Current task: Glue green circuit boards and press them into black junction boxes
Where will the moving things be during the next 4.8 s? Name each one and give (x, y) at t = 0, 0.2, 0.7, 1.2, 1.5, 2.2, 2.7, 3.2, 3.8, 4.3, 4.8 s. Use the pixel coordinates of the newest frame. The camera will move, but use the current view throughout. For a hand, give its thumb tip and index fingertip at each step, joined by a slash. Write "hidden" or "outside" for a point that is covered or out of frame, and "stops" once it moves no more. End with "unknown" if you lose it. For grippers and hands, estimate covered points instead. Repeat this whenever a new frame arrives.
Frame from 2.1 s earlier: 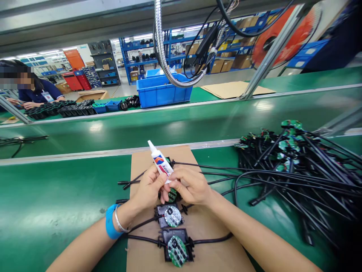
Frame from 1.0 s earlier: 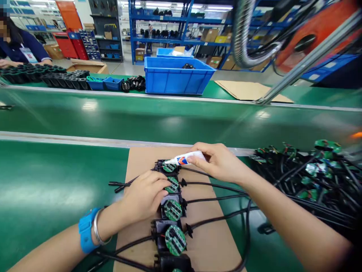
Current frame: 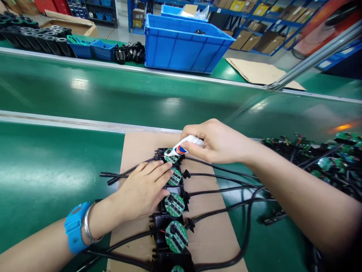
white glue tube: (184, 146) (189, 148) (193, 148) (192, 144) (198, 165) (194, 175) (196, 170) (195, 167) (188, 200) (198, 213) (195, 199)
left hand: (169, 191)/(174, 173) (169, 191)/(174, 173) (168, 191)/(173, 173) (168, 191)/(174, 174) (159, 213)/(171, 199) (156, 212)/(171, 199) (156, 216)/(171, 203) (153, 228)/(171, 216) (155, 248)/(173, 229) (155, 244)/(174, 228) (155, 243)/(173, 228)
right hand: (183, 145)/(185, 148) (186, 148)/(188, 151) (192, 147)/(193, 150) (191, 143)/(191, 147) (197, 164)/(197, 167) (192, 174)/(191, 177) (194, 168)/(195, 171) (192, 166)/(195, 170) (187, 199)/(188, 203) (201, 212)/(206, 219) (196, 198)/(192, 202)

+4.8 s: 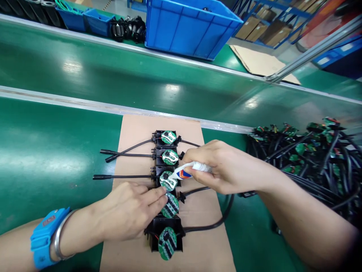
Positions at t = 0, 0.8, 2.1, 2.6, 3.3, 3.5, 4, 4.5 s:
white glue tube: (189, 171) (190, 217) (196, 221) (213, 238) outside outside outside outside
left hand: (150, 209)/(168, 198) (146, 262)/(170, 240) (143, 246)/(165, 231) (150, 252)/(163, 236) (159, 261)/(161, 229) (159, 259)/(162, 229) (159, 257)/(164, 230) (158, 256)/(164, 231)
right hand: (190, 170)/(187, 173) (193, 209)/(191, 212) (200, 216)/(199, 218) (217, 226)/(213, 230) outside outside (213, 271)/outside (214, 266)/(209, 269)

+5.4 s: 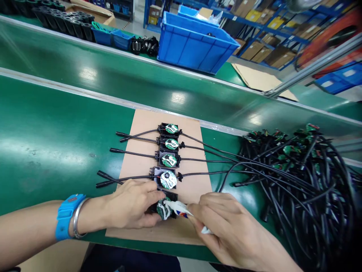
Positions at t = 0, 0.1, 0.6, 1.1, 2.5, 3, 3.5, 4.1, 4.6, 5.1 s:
white glue tube: (183, 212) (183, 209) (232, 200) (221, 128) (224, 131) stops
black junction box with green circuit board: (165, 208) (165, 207) (166, 208) (166, 209) (170, 201) (166, 198) (165, 197) (168, 197) (170, 199) (172, 198)
left hand: (158, 216)/(165, 199) (158, 216)/(165, 199) (157, 217)/(166, 197) (153, 196)/(162, 189) (151, 195)/(150, 199) (150, 197)/(154, 198) (144, 191)/(143, 200) (149, 200)/(151, 195) (158, 211)/(163, 210) (154, 216)/(176, 203)
right hand: (199, 220)/(191, 221) (199, 220)/(194, 224) (238, 196)/(237, 197) (223, 118)/(225, 128) (188, 222)/(183, 225) (174, 223)/(166, 208) (172, 221)/(166, 216) (173, 220)/(166, 213) (187, 221)/(187, 225) (189, 208)/(185, 212)

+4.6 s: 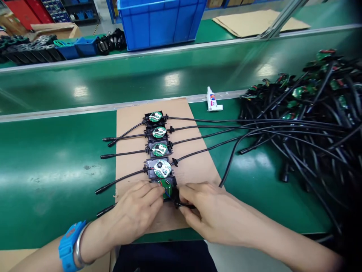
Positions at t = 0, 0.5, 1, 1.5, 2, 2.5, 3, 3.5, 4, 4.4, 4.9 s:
black junction box with green circuit board: (166, 189) (169, 188) (168, 187) (162, 189) (163, 201) stops
left hand: (157, 204)/(164, 201) (156, 209)/(175, 190) (159, 210)/(176, 187) (141, 194)/(148, 190) (144, 180)/(147, 176) (139, 171)/(144, 170) (143, 165)/(147, 164) (140, 171)/(147, 170) (138, 170)/(146, 163) (142, 184)/(150, 165) (154, 175)/(160, 176)
right hand: (188, 206)/(189, 209) (191, 192)/(188, 197) (187, 185)/(177, 186) (170, 209)/(160, 191) (177, 189)/(166, 181) (194, 177)/(190, 185) (175, 173)/(175, 177) (168, 177)/(158, 165) (169, 176)/(159, 166) (168, 176)/(161, 167) (179, 171)/(177, 174)

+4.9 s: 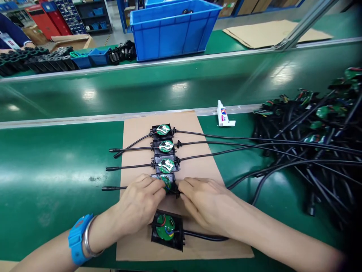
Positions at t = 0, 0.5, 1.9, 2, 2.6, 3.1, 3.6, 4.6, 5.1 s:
black junction box with green circuit board: (166, 184) (168, 182) (168, 192) stops
left hand: (159, 194)/(166, 195) (158, 197)/(172, 185) (149, 168)/(153, 168) (150, 166)/(154, 167) (150, 164)/(154, 165) (152, 165)/(156, 168) (151, 168)/(152, 176) (157, 174)/(174, 165) (158, 177)/(175, 164)
right hand: (186, 192)/(184, 196) (186, 185)/(182, 190) (191, 172)/(190, 177) (188, 169)/(189, 175) (180, 169)/(174, 169) (176, 173)/(170, 168) (176, 173)/(173, 173) (187, 161)/(186, 169) (184, 161)/(181, 166)

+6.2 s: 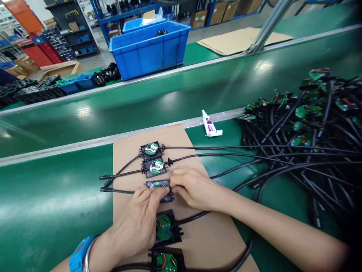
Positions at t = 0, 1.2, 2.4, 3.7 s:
left hand: (149, 209)/(166, 189) (140, 172)/(141, 171) (136, 171)/(141, 170) (145, 179)/(158, 169)
right hand: (175, 185)/(174, 191) (167, 170)/(166, 172) (161, 174)/(153, 167) (168, 166)/(168, 169)

